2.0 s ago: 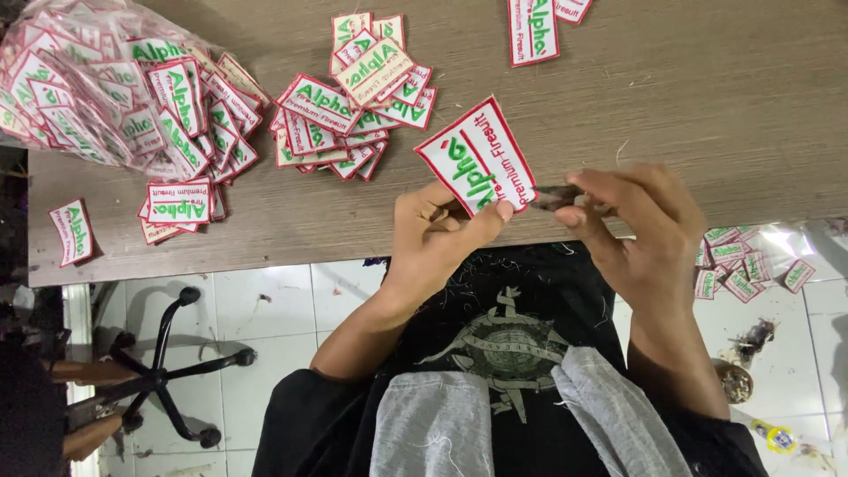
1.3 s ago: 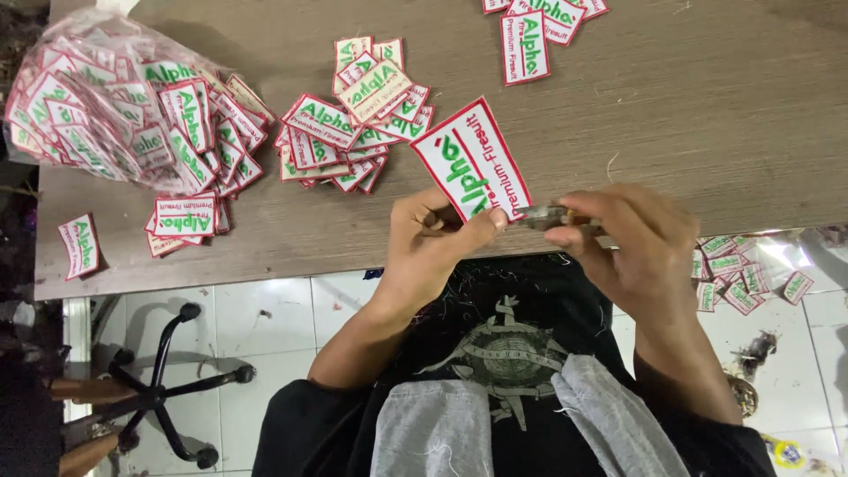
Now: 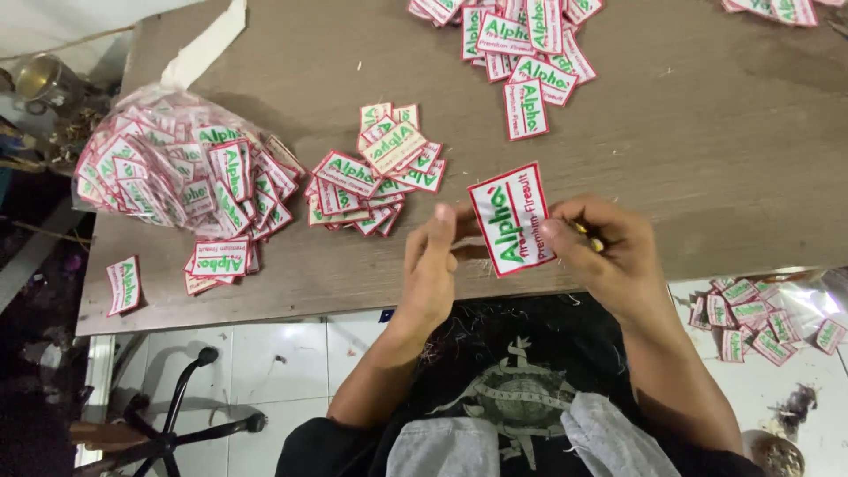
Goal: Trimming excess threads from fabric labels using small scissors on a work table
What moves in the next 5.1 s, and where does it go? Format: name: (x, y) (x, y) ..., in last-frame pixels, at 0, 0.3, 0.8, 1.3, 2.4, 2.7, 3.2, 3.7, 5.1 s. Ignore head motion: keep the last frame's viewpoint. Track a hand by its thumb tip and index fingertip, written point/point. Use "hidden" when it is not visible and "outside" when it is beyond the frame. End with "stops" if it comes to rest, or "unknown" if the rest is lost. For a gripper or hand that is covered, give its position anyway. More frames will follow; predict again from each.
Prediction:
small yellow-handled thread snips: (587, 237) (576, 239) (568, 232) (552, 242) (534, 249) (568, 256) (575, 235) (556, 236) (543, 238)
red-bordered Alpha fabric label: (513, 219) (506, 213) (507, 212) (503, 213) (499, 220) (512, 226) (507, 231) (488, 238) (489, 240)
left hand: (456, 207)/(495, 207) (509, 236)/(510, 234) (503, 243)/(507, 239) (498, 249)/(506, 242) (489, 251)/(501, 249) (511, 253)/(509, 249) (507, 246)/(502, 270) (498, 247)/(491, 268) (495, 240)/(493, 258)
right hand: (549, 229)/(548, 231) (532, 226)/(535, 233) (549, 237)/(557, 225) (534, 241)/(563, 231) (520, 253)/(543, 250) (525, 250)/(538, 254) (552, 240)/(585, 227) (537, 246)/(558, 219) (529, 239)/(550, 224)

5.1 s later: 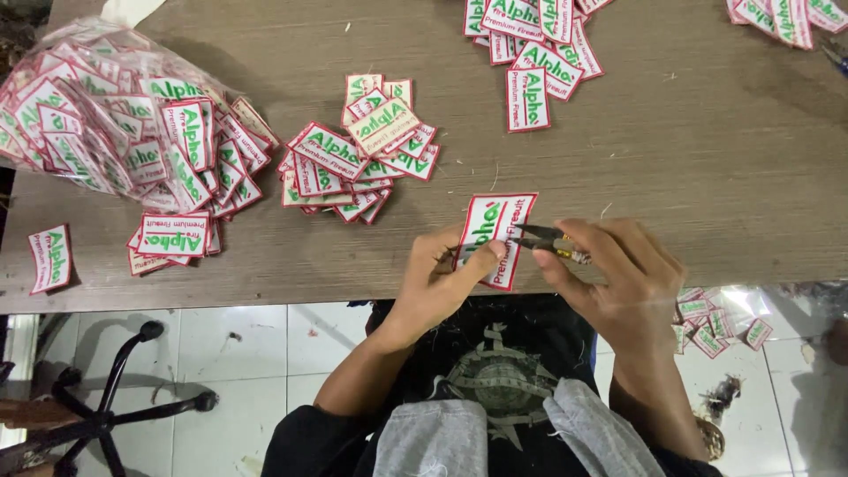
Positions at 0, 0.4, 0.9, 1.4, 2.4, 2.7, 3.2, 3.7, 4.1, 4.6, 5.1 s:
small yellow-handled thread snips: (553, 242) (545, 239) (544, 244) (581, 218) (634, 206) (607, 206) (558, 248) (593, 238) (637, 201) (573, 220) (578, 231)
red-bordered Alpha fabric label: (496, 240) (495, 239) (489, 235) (516, 228) (565, 219) (528, 187) (509, 180) (524, 189) (574, 187) (522, 224) (512, 224)
left hand: (503, 241)/(498, 260) (499, 243)/(494, 268) (486, 247)/(474, 277) (526, 277)/(530, 268) (535, 249)/(538, 244) (526, 232)/(524, 237) (517, 224)/(514, 216) (525, 235)/(523, 231) (530, 294)/(525, 311) (520, 240)/(508, 203) (536, 235)/(518, 232)
right hand: (538, 242)/(561, 227) (536, 242)/(552, 234) (533, 243)/(551, 237) (539, 209)/(546, 215) (582, 186)/(580, 200) (607, 219)/(584, 208) (539, 252)/(570, 256) (568, 245)/(569, 242) (597, 202)/(597, 220) (559, 220)/(528, 239) (586, 230)/(552, 239)

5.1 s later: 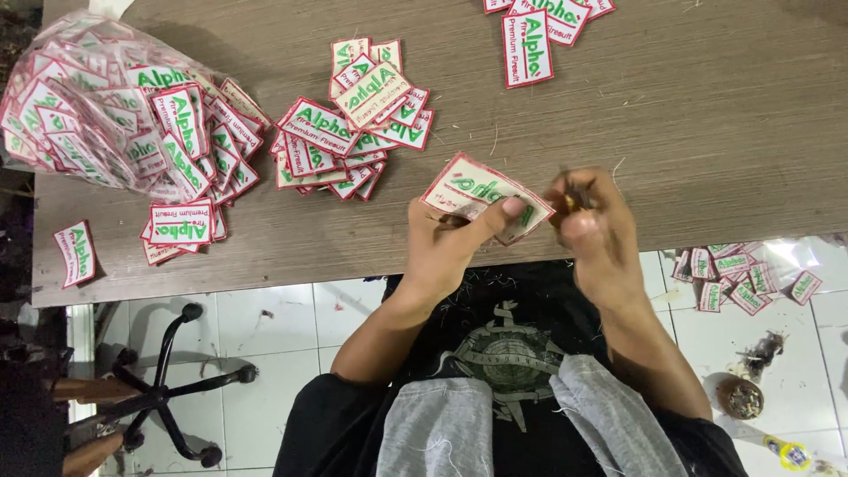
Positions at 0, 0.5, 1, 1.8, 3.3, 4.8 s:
small yellow-handled thread snips: (575, 199) (570, 222) (594, 219) (552, 40) (588, 148) (522, 198)
red-bordered Alpha fabric label: (488, 199) (490, 200) (503, 200) (515, 37) (537, 26) (537, 26)
red-bordered Alpha fabric label: (371, 94) (371, 94) (371, 94) (371, 94) (520, 146) (521, 171)
left hand: (526, 207)/(511, 204) (534, 214)/(517, 218) (498, 185)/(494, 174) (301, 102)/(310, 94) (423, 118)/(432, 124) (499, 188)/(507, 179)
right hand: (581, 198)/(550, 209) (556, 212)/(552, 236) (551, 211)/(559, 224) (550, 53)/(557, 13) (543, 148)/(551, 163) (508, 197)/(530, 185)

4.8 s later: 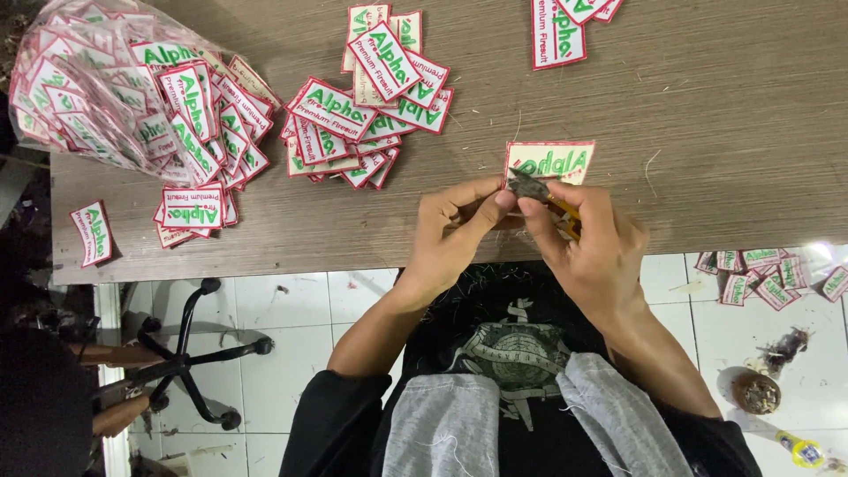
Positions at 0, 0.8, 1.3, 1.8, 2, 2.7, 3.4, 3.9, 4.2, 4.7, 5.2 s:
small yellow-handled thread snips: (546, 199) (606, 196) (602, 213) (524, 256) (569, 238) (585, 217) (522, 218) (534, 218) (544, 228) (543, 225) (608, 233)
red-bordered Alpha fabric label: (547, 170) (537, 187) (522, 189) (499, 195) (508, 223) (512, 222) (525, 217) (515, 223) (521, 223) (519, 234) (538, 234)
left hand: (522, 189)/(531, 179) (479, 178)/(490, 180) (476, 195)/(490, 210) (488, 201)/(466, 158) (495, 207)/(487, 177) (479, 186)/(486, 182) (484, 200)/(489, 203) (489, 204)/(491, 205) (482, 196)/(493, 205) (483, 204)/(492, 211) (499, 212)/(500, 206)
right hand: (531, 197)/(556, 184) (561, 180)/(575, 198) (557, 192)/(573, 195) (518, 223)/(523, 209) (517, 219)/(547, 181) (532, 201)/(540, 209) (549, 212)/(517, 259) (550, 214)/(529, 263) (527, 229)/(557, 228) (526, 227)/(557, 228) (565, 212)/(569, 221)

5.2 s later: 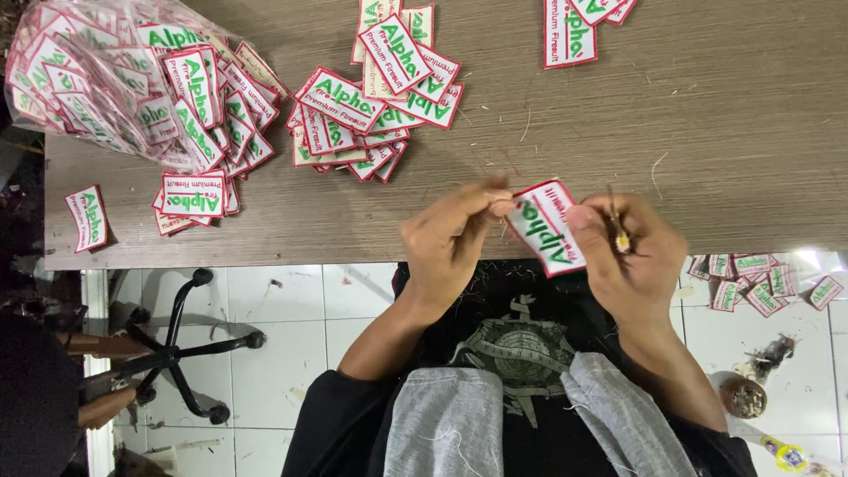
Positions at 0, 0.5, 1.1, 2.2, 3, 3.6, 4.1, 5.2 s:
small yellow-handled thread snips: (619, 229) (574, 234) (550, 230) (609, 217) (612, 210) (595, 231) (611, 231) (629, 193)
red-bordered Alpha fabric label: (550, 228) (541, 229) (536, 221) (536, 233) (499, 252) (503, 267) (514, 266) (517, 207)
left hand: (513, 204)/(515, 198) (501, 197)/(507, 201) (497, 202)/(503, 206) (491, 202)/(483, 158) (530, 217)/(535, 220) (539, 234)/(542, 230) (547, 237)/(550, 229) (508, 198)/(504, 169)
right hand: (576, 207)/(579, 217) (547, 232)/(590, 222) (534, 230)/(565, 229) (558, 206)/(561, 222) (605, 221)/(597, 205) (573, 232)/(588, 232) (561, 233)/(571, 225) (580, 181)/(585, 200)

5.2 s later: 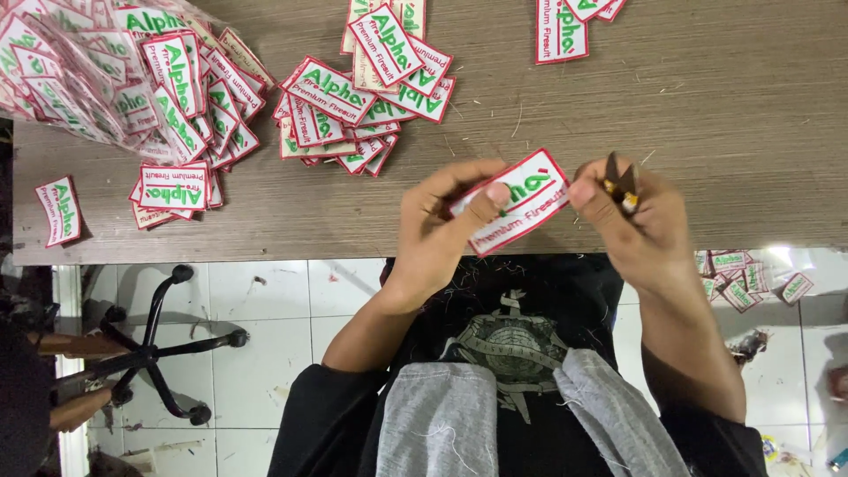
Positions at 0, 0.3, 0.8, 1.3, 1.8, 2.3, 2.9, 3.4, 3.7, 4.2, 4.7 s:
small yellow-handled thread snips: (621, 189) (607, 205) (558, 207) (552, 210) (564, 222) (575, 231) (580, 230) (581, 230) (574, 233) (577, 239) (602, 246)
red-bordered Alpha fabric label: (511, 203) (499, 187) (471, 211) (470, 212) (478, 205) (479, 203) (477, 198) (479, 204) (473, 205) stops
left hand: (503, 193)/(499, 165) (547, 263)/(530, 201) (500, 205)/(486, 229) (504, 209)/(488, 232) (510, 210)/(495, 223) (503, 215)/(494, 178) (495, 213)/(445, 227) (509, 209)/(500, 196) (506, 214)/(498, 215) (504, 226)/(485, 207) (506, 212)/(500, 214)
right hand: (573, 177)/(578, 196) (566, 190)/(553, 209) (540, 213)/(574, 190) (538, 212)/(560, 198) (541, 222)/(569, 202) (551, 222)/(575, 215) (553, 225)/(590, 216) (556, 220)/(594, 227) (543, 233)/(585, 229) (552, 235)/(586, 218) (569, 259)/(605, 229)

